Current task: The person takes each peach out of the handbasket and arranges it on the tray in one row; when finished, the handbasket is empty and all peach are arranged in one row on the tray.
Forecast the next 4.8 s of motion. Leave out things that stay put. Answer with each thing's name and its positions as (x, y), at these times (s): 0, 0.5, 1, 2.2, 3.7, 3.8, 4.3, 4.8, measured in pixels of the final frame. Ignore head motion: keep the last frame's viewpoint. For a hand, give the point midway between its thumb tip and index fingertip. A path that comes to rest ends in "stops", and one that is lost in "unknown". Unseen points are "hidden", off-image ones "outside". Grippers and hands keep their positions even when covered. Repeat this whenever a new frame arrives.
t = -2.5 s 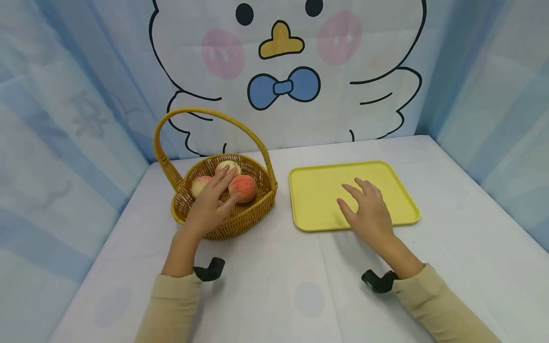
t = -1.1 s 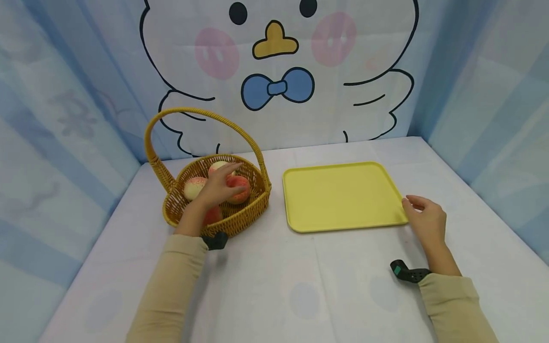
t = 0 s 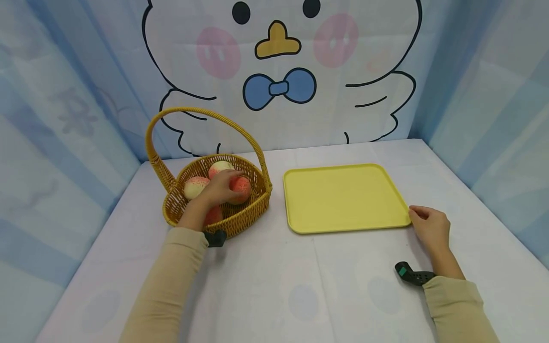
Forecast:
pink-orange speckled peach: (238, 190) (238, 190) (235, 192) (248, 191) (305, 201) (305, 201) (303, 202) (308, 199)
left hand: (245, 183) (246, 187) (242, 188) (254, 192) (308, 199) (308, 200) (304, 201) (310, 197)

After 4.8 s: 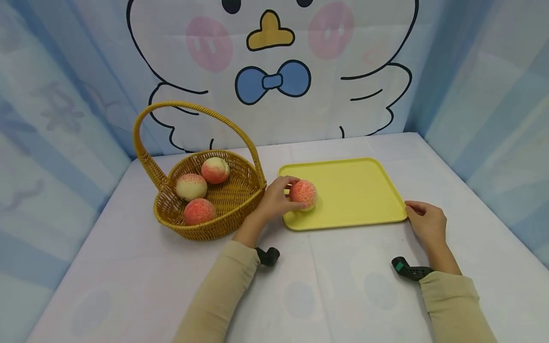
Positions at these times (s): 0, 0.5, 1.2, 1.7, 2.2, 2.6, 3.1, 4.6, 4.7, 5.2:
pink-orange speckled peach: (303, 195) (313, 191) (323, 186) (328, 186) (336, 185) (344, 184) (355, 183) (374, 180) (376, 180) (382, 179)
left hand: (305, 193) (314, 189) (324, 183) (328, 184) (334, 182) (341, 183) (350, 182) (370, 179) (372, 180) (377, 182)

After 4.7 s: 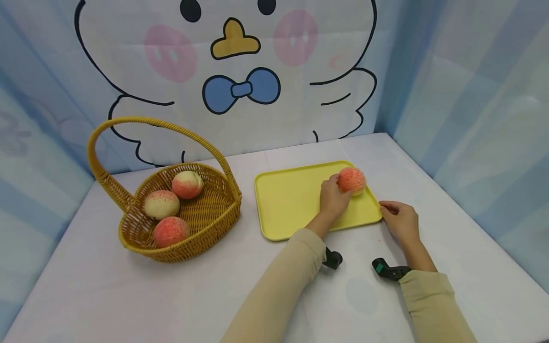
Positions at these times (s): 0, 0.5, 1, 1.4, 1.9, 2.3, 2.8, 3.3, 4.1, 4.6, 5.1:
left hand: (346, 183) (352, 184) (336, 186) (309, 190) (264, 202) (209, 211) (167, 206) (167, 209) (177, 218) (178, 222) (179, 227)

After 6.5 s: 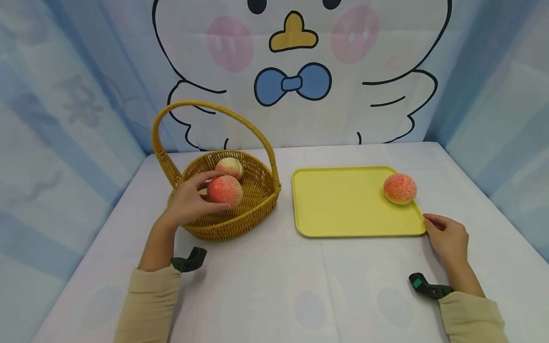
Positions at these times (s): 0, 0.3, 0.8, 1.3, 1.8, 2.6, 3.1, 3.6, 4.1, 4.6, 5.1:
red-pink peach: (225, 192) (245, 190) (280, 187) (309, 193) (313, 200) (313, 211) (317, 210) (316, 207) (317, 206) (325, 201) (333, 198)
left hand: (230, 190) (249, 189) (284, 186) (314, 192) (319, 199) (320, 208) (323, 207) (321, 201) (319, 202) (327, 198) (335, 194)

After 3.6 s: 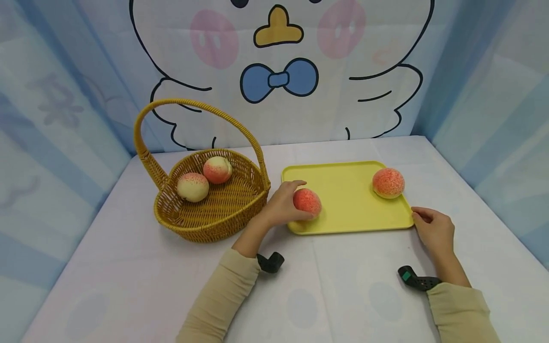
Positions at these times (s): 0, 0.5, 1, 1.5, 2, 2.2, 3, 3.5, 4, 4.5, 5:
red-pink peach: (306, 204) (307, 203) (314, 198) (323, 194) (334, 191) (339, 190) (353, 188) (358, 188) (361, 188) stops
left hand: (311, 198) (309, 199) (317, 194) (325, 190) (336, 187) (341, 186) (355, 184) (360, 184) (362, 183) stops

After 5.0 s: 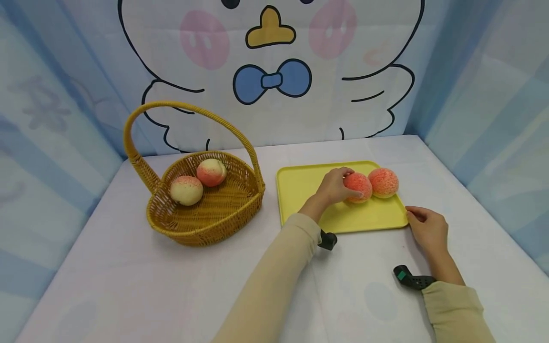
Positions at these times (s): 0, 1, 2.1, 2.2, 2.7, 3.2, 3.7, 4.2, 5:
left hand: (359, 183) (325, 178) (244, 153) (236, 151) (220, 132) (216, 136) (217, 149) (218, 159) (220, 170)

